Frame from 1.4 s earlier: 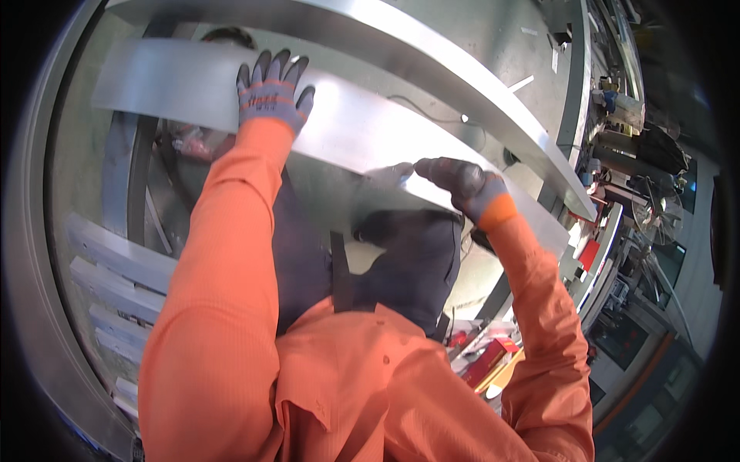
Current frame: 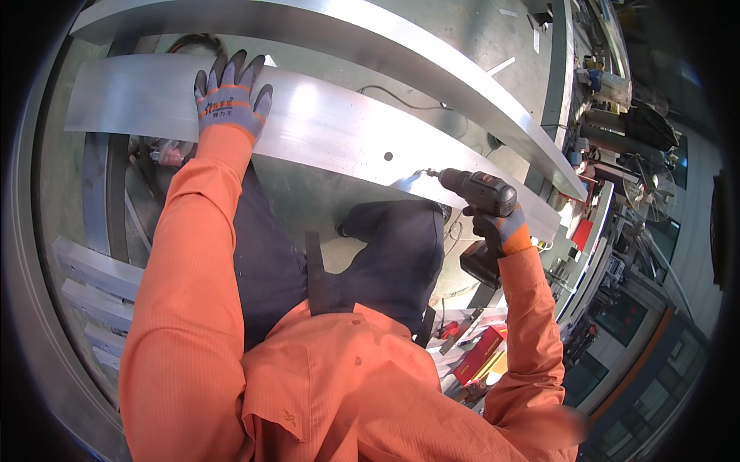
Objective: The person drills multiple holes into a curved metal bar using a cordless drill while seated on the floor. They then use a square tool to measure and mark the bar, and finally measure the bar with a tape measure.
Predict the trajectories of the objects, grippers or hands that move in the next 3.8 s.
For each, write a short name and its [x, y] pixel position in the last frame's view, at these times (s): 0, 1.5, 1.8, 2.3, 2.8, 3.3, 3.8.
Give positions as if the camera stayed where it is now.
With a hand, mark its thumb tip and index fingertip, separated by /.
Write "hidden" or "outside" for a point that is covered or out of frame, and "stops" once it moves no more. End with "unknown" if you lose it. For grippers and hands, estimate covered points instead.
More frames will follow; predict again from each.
black cordless drill: [483, 193] [474, 221] [473, 223] [476, 221] [484, 196] [471, 200] [465, 202]
left hand: [260, 92]/[258, 57] [252, 98]/[256, 59] [251, 99]/[254, 59] [247, 101]/[250, 59] [250, 100]/[252, 59] [242, 107]/[238, 70] [252, 103]/[244, 66]
right hand: [476, 220]/[473, 187] [468, 234]/[463, 222] [466, 238]/[463, 219] [466, 237]/[463, 220] [477, 216]/[472, 200] [468, 219]/[463, 194] [463, 215]/[459, 200]

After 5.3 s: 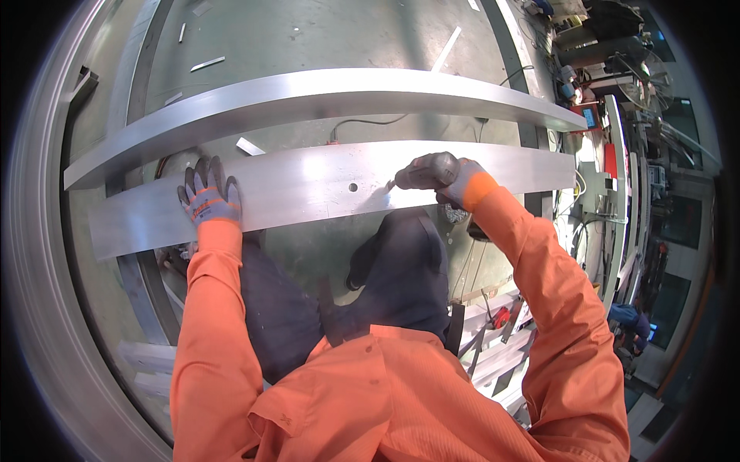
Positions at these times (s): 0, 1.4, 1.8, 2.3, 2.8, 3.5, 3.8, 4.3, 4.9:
black cordless drill: [431, 171] [415, 182] [421, 174] [437, 175] [442, 174] [433, 180] [440, 166] [441, 170] [425, 180]
right hand: [430, 192]/[425, 181] [430, 200]/[434, 190] [426, 195]/[404, 181] [434, 198]/[433, 184] [441, 199]/[441, 186] [436, 200]/[442, 186] [440, 188]/[441, 180] [439, 195]/[441, 183] [429, 198]/[431, 187]

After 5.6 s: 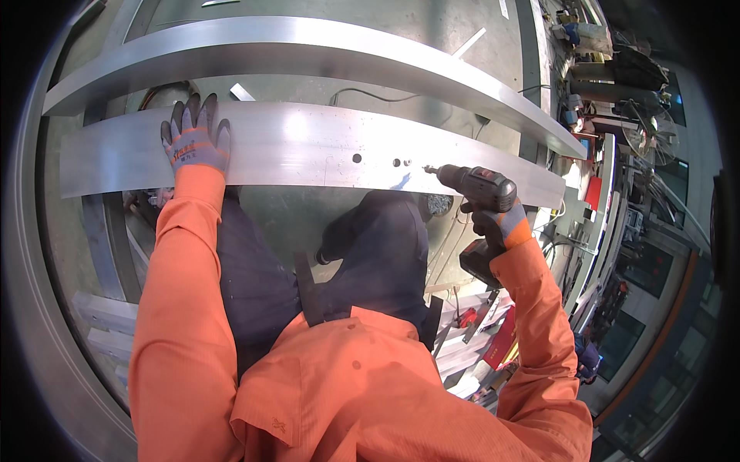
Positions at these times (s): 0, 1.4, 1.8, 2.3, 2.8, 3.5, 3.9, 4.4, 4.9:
black cordless drill: [484, 188] [468, 186] [468, 185] [468, 183] [474, 189] [459, 216] [463, 206] [467, 206] [466, 200]
left hand: [223, 129]/[207, 96] [220, 132]/[209, 101] [221, 133]/[208, 102] [224, 130]/[211, 95] [216, 140]/[210, 101] stops
right hand: [471, 205]/[472, 178] [455, 210]/[458, 173] [452, 203]/[453, 180] [455, 202]/[455, 178] [473, 208]/[464, 193] [457, 228]/[451, 224] [463, 227]/[460, 208] [467, 220]/[462, 212] [468, 215]/[463, 205]

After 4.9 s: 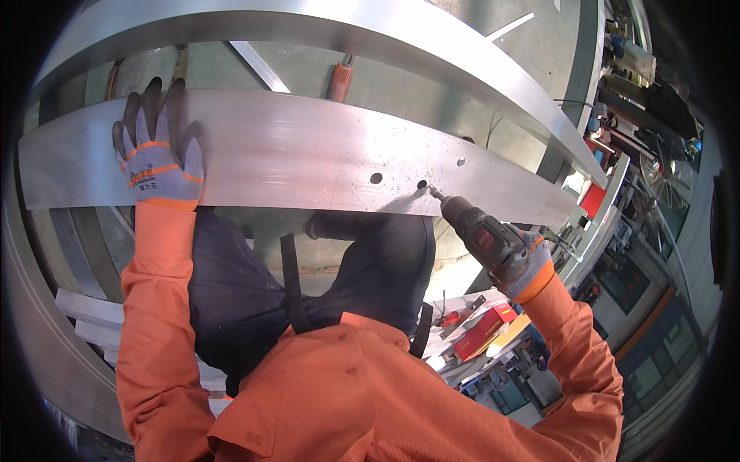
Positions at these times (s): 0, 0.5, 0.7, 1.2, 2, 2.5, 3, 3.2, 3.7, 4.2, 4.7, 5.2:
black cordless drill: [487, 239] [483, 228] [478, 220] [473, 201] [473, 179] [477, 193] [477, 200] [457, 197] [472, 185] [472, 190] [466, 196] [501, 249]
left hand: [183, 133]/[178, 80] [190, 125]/[180, 73] [194, 125]/[183, 77] [204, 114]/[185, 70] unknown
right hand: [485, 259]/[481, 241] [477, 255]/[483, 223] [473, 248]/[480, 218] [472, 222]/[477, 194] [475, 205]/[474, 186] [470, 217]/[475, 205] [468, 223]/[472, 209] [461, 218]/[468, 199] [470, 213]/[479, 199] [468, 214]/[474, 203] [454, 203]/[456, 185] [485, 270]/[494, 234]

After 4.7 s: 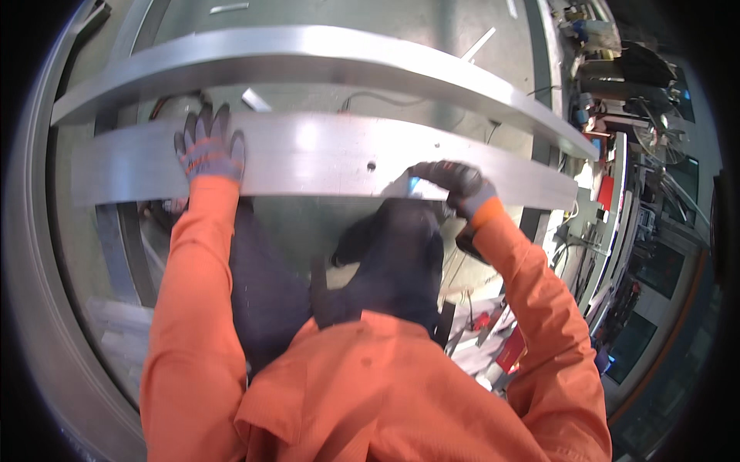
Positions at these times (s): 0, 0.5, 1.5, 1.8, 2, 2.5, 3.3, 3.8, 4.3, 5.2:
black cordless drill: [453, 179] [484, 199] [519, 328] [520, 349] [511, 354] [503, 336] [492, 367] [478, 387] [470, 389] [456, 404]
left hand: [233, 140]/[221, 109] [233, 144]/[217, 113] [355, 222]/[355, 184] [444, 325]/[476, 289] [424, 330]/[458, 312] [402, 332]/[422, 307] [394, 328]/[397, 293] [398, 347]/[402, 326] [393, 347]/[400, 330] [381, 347]/[385, 337]
right hand: [444, 186]/[443, 174] [475, 220]/[475, 190] [495, 343]/[512, 311] [503, 369]/[505, 338] [493, 376]/[492, 343] [477, 357]/[477, 326] [464, 368]/[476, 354] [458, 388]/[467, 367] [456, 388]/[466, 366] [459, 393]/[463, 381]

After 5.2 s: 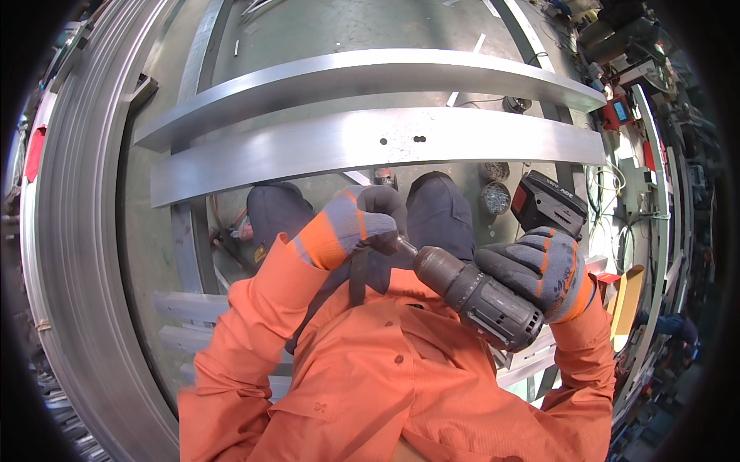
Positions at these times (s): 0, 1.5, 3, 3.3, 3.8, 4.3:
black cordless drill: [491, 303] [494, 304] [513, 280] [537, 286] [529, 269] [541, 296]
aluminium bar with drilled holes: [372, 136] [372, 136] [372, 136] [375, 137] [361, 115] [377, 109]
left hand: [391, 231]/[397, 228] [392, 247]/[379, 218] [317, 174]/[320, 176] [306, 171]/[309, 163] [290, 119]/[305, 138] [293, 109]/[307, 140]
right hand: [493, 291]/[484, 257] [497, 287]/[488, 256] [513, 278]/[518, 244] [527, 287]/[538, 269] [519, 272]/[527, 255] [524, 304]/[538, 290]

